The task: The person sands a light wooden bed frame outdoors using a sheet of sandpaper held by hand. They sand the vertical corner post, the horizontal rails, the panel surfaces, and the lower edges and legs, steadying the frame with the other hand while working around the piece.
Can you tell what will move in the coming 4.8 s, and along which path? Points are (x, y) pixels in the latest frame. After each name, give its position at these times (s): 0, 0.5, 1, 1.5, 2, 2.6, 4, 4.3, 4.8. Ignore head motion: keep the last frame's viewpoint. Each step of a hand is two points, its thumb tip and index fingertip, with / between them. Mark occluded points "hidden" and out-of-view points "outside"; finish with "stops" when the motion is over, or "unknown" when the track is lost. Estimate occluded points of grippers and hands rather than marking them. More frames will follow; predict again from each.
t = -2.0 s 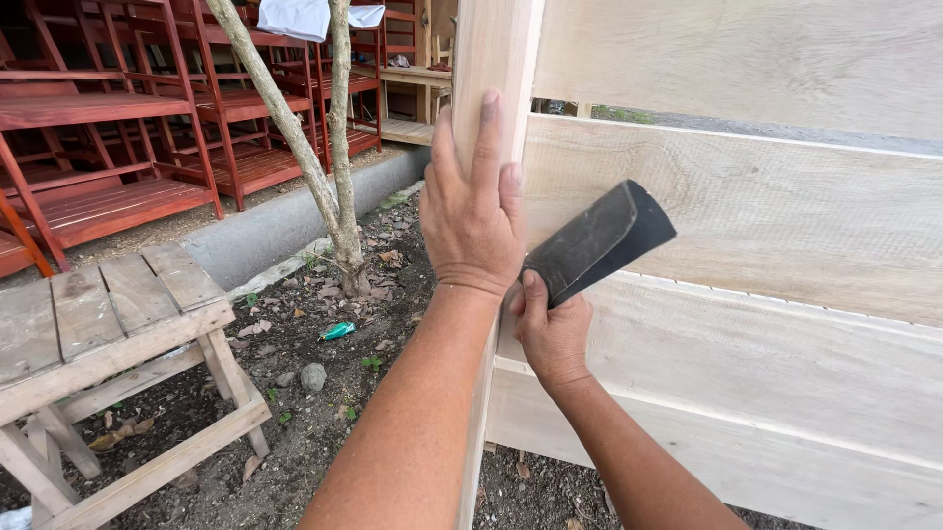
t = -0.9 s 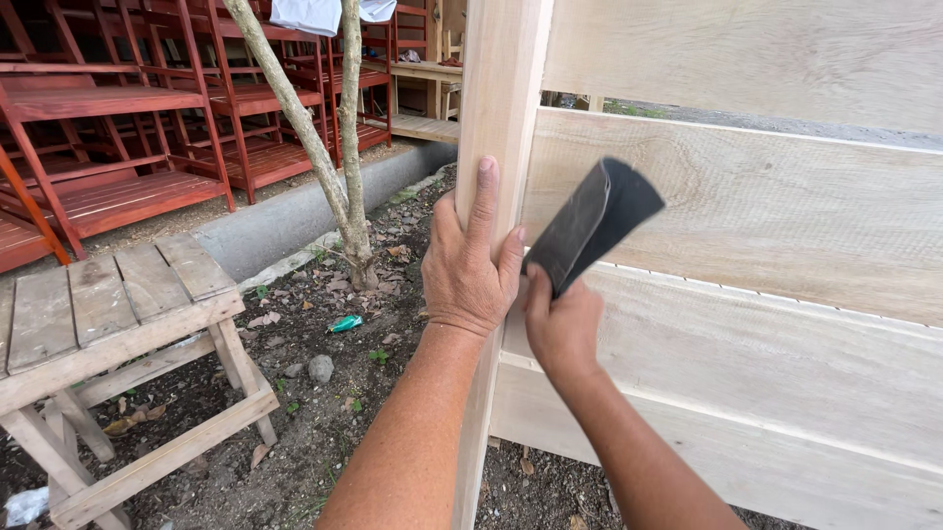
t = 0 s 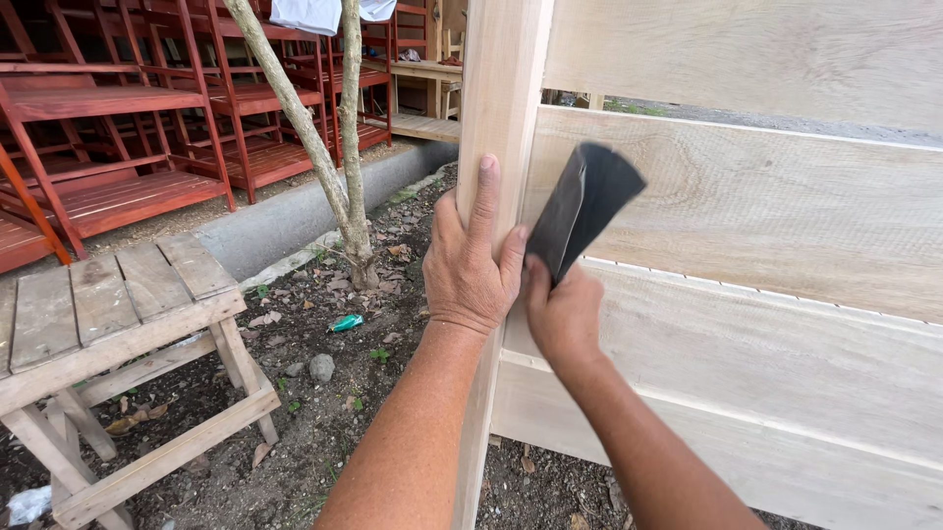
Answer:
black sandpaper sheet: (584, 206) (577, 232) (576, 248) (541, 288) (584, 208) (587, 243) (584, 282) (594, 249) (562, 272)
right hand: (529, 267)/(529, 267) (529, 289)/(526, 292) (526, 307)/(524, 319) (514, 338)/(520, 339) (531, 264)/(529, 263) (527, 284)/(527, 289) (524, 289)/(522, 290) (531, 283)/(527, 297) (520, 319)/(530, 333)

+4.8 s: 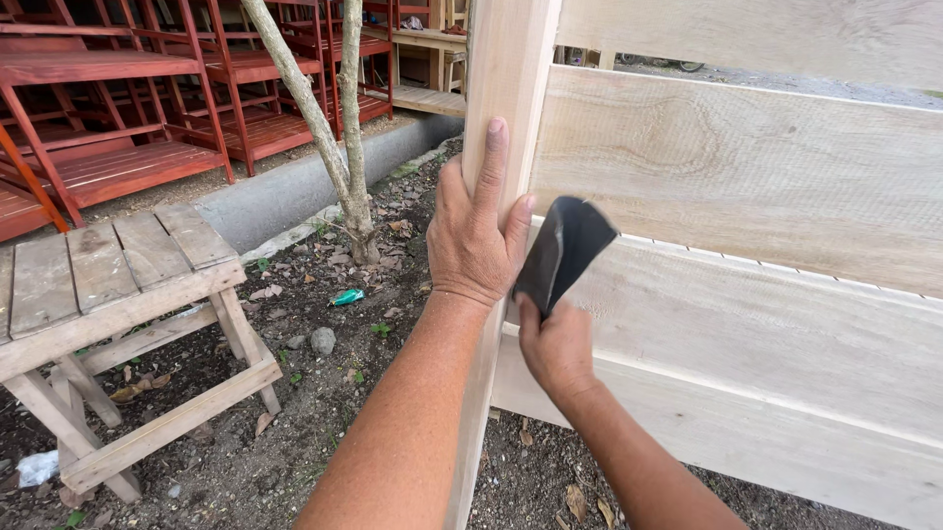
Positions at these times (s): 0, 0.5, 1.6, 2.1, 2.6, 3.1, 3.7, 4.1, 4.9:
black sandpaper sheet: (564, 252) (570, 267) (554, 333) (561, 334) (562, 336) (551, 331) (550, 314) (522, 355) (524, 373)
left hand: (533, 200)/(492, 124) (530, 196)/(491, 120) (521, 238)/(492, 175) (522, 240)/(490, 179) stops
right hand: (521, 299)/(530, 313) (521, 307)/(525, 322) (510, 338)/(510, 343) (510, 342)/(506, 350) (509, 341)/(505, 360) (507, 349)/(507, 355) (510, 353)/(510, 364) (499, 385)/(501, 391) (497, 393)/(497, 394)

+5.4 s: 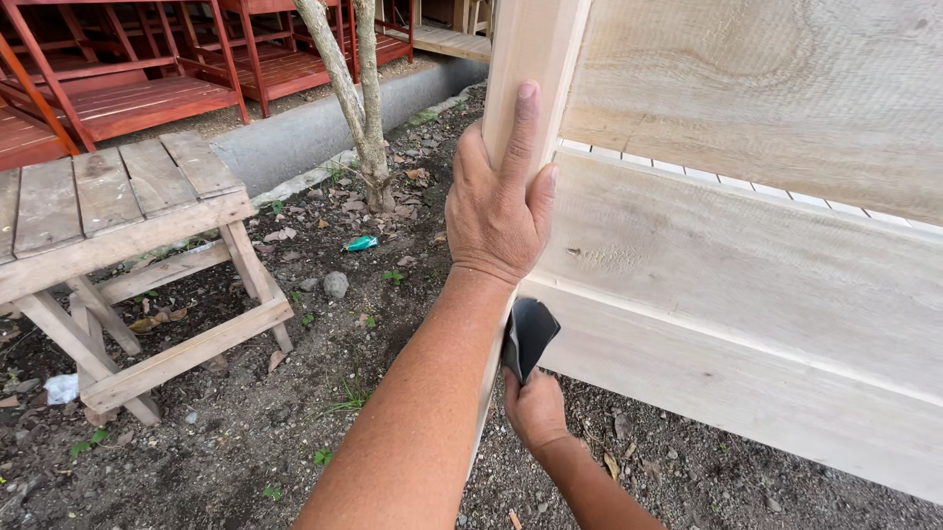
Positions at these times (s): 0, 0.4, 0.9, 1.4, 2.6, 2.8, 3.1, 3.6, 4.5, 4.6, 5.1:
black sandpaper sheet: (528, 336) (565, 318) (592, 237) (590, 275) (569, 309) (570, 293) (561, 323) (557, 315) (554, 301) (543, 309) (534, 328)
left hand: (555, 163)/(526, 90) (558, 164)/(525, 93) (556, 169)/(525, 95) (555, 168)/(524, 93) (555, 170)/(523, 95) (554, 168)/(522, 93) (556, 167)/(524, 94) (545, 185)/(520, 108) (550, 195)/(519, 130) stops
right hand: (505, 364)/(509, 371) (519, 334)/(516, 340) (540, 279)/(535, 299) (529, 290)/(525, 303) (521, 322)/(519, 318) (519, 319)/(519, 330) (515, 331)/(513, 334) (510, 335)/(511, 337) (511, 330)/(513, 336) (509, 339)/(517, 350) (504, 362)/(517, 376)

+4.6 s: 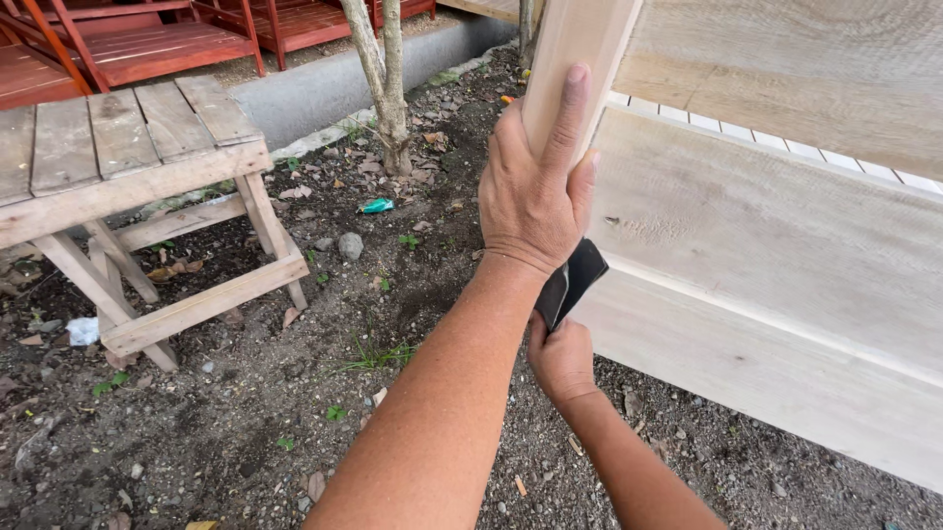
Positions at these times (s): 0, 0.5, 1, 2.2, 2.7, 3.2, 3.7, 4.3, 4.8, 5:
black sandpaper sheet: (570, 281) (559, 300) (569, 286) (552, 318) (787, 138) (623, 207) (633, 225) (636, 261) (614, 270) (623, 264)
right hand: (533, 309)/(540, 321) (525, 332)/(537, 346) (533, 319)/(541, 332) (521, 345)/(529, 357) (655, 162)/(636, 171) (567, 252)/(563, 272) (565, 255)/(558, 282) (562, 266)/(553, 286) (553, 287)/(551, 291) (558, 271)/(556, 279)

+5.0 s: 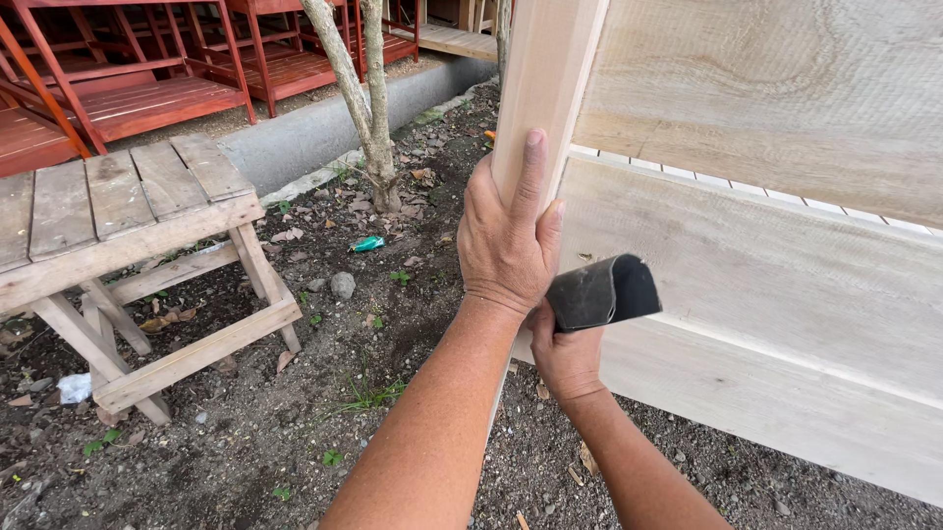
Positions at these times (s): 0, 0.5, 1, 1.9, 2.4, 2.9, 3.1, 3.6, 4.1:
black sandpaper sheet: (601, 293) (547, 345) (657, 256) (627, 168) (636, 167) stops
left hand: (563, 205)/(535, 136) (564, 203)/(535, 136) (550, 208)/(577, 160) (579, 172)/(573, 142) (584, 175)/(585, 140) stops
right hand: (540, 302)/(539, 310) (522, 371)/(523, 371) (570, 278)/(573, 282) (560, 303)/(556, 289) (525, 294)/(545, 293) (528, 299)/(545, 297) (533, 298)/(543, 297) (538, 297)/(550, 299) (527, 294)/(546, 295)

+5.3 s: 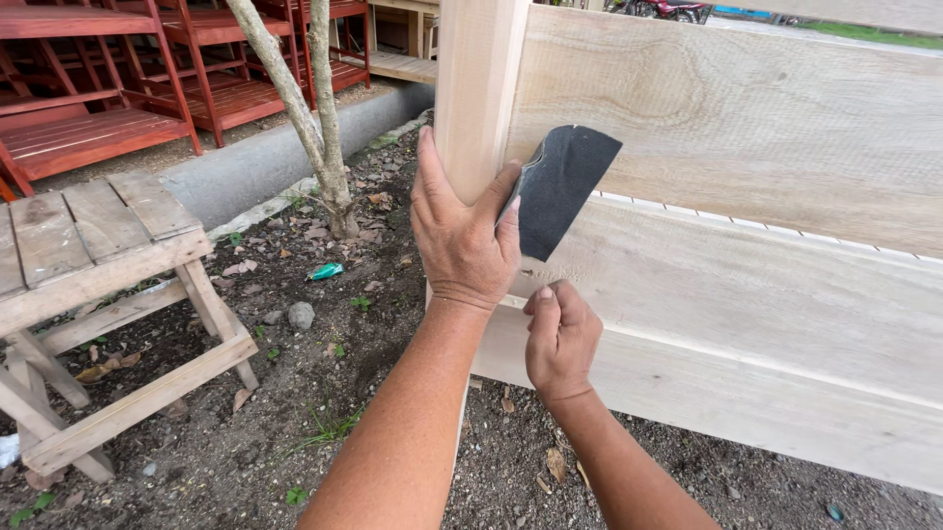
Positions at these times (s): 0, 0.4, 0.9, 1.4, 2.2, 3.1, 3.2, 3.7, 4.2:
black sandpaper sheet: (560, 188) (560, 185) (675, 196) (714, 159) (746, 171) outside outside outside outside
left hand: (517, 198)/(517, 167) (519, 200)/(519, 170) (631, 191)/(631, 166) (746, 258)/(711, 137) (792, 186)/(876, 94) outside outside outside outside
right hand: (545, 288)/(533, 308) (543, 264)/(557, 205) (691, 195)/(804, 170) (788, 155)/(781, 185) outside/(935, 183) outside outside outside outside

